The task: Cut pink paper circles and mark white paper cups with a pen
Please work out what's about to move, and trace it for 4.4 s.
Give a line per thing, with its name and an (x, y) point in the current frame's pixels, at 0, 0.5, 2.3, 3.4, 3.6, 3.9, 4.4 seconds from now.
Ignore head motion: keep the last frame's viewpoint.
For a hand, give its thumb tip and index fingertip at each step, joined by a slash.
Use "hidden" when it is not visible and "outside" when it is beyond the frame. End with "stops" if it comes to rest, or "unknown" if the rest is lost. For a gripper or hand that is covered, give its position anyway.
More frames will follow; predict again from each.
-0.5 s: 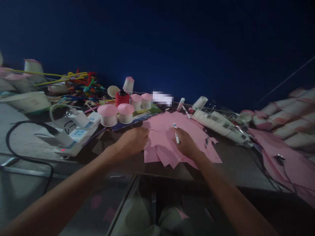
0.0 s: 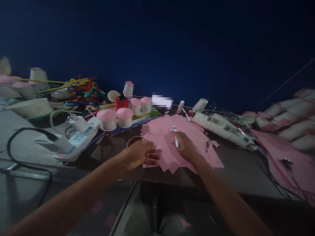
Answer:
white marker pen: (176, 136) (177, 137) (194, 129) (181, 140) (177, 141) (165, 144) (165, 144)
pink paper sheet: (165, 140) (165, 140) (169, 136) (152, 100) (153, 95) (161, 102) (158, 112)
left hand: (157, 145)/(157, 146) (160, 148)/(159, 148) (166, 144)/(163, 140) (155, 118)/(151, 122) (157, 116)/(150, 119) (161, 118)/(152, 119) (159, 120)/(152, 118)
right hand: (173, 141)/(170, 132) (174, 142)/(170, 133) (187, 132)/(188, 125) (181, 143)/(174, 139) (186, 141)/(177, 133) (214, 138)/(202, 131) (216, 142)/(203, 136)

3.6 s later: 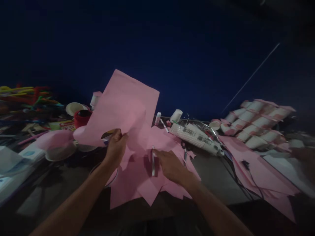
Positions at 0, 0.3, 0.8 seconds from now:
white marker pen: (154, 164) (140, 169) (140, 169)
pink paper sheet: (125, 111) (135, 119) (132, 131)
right hand: (164, 160)/(154, 151) (192, 150)/(180, 144) (194, 154)/(182, 149)

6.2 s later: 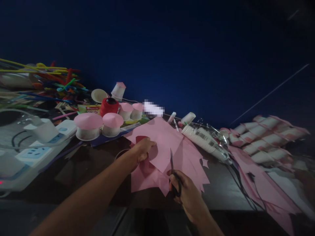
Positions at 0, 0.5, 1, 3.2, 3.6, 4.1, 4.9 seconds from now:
pink paper sheet: hidden hidden (162, 145) (165, 147) hidden hidden (173, 138)
black-handled scissors: (174, 174) (174, 178) (175, 182) (173, 178) (173, 180) (174, 183) (168, 165)
right hand: (169, 173)/(167, 174) (168, 179)/(168, 181) (170, 186)/(169, 187) (168, 182)/(169, 189) (169, 184)/(168, 187) (169, 188)/(168, 189) (162, 165)/(161, 163)

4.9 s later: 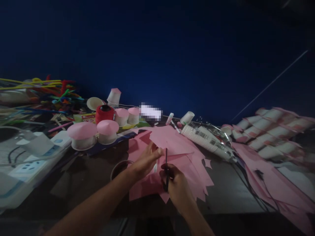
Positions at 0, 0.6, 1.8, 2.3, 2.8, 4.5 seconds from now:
pink paper sheet: (168, 142) (165, 141) (161, 150) (166, 165) (174, 156) hidden
black-handled scissors: (166, 170) (161, 165) (155, 188) (165, 202) (163, 176) (158, 150)
left hand: (162, 149)/(165, 139) (152, 140)/(157, 140) (132, 158)/(133, 152) (135, 180)/(134, 177) (141, 149)/(139, 144) unknown
right hand: (160, 170)/(160, 167) (154, 166)/(155, 167) (159, 190)/(148, 192) (169, 207)/(157, 209) (163, 175)/(160, 183) (157, 159)/(155, 158)

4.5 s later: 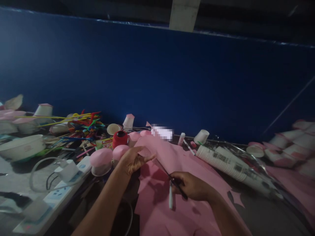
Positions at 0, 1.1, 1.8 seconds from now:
black-handled scissors: (171, 177) (171, 166) (171, 167)
right hand: (171, 189)/(169, 187) (167, 170)/(165, 162) (169, 168)/(164, 167)

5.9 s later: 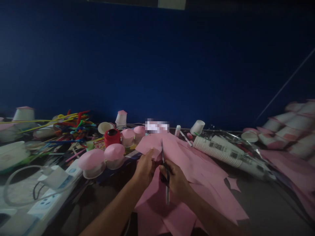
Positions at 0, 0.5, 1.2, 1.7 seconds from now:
right hand: (158, 164)/(163, 172) (157, 165)/(159, 168) (155, 167)/(159, 171) (157, 164)/(158, 168)

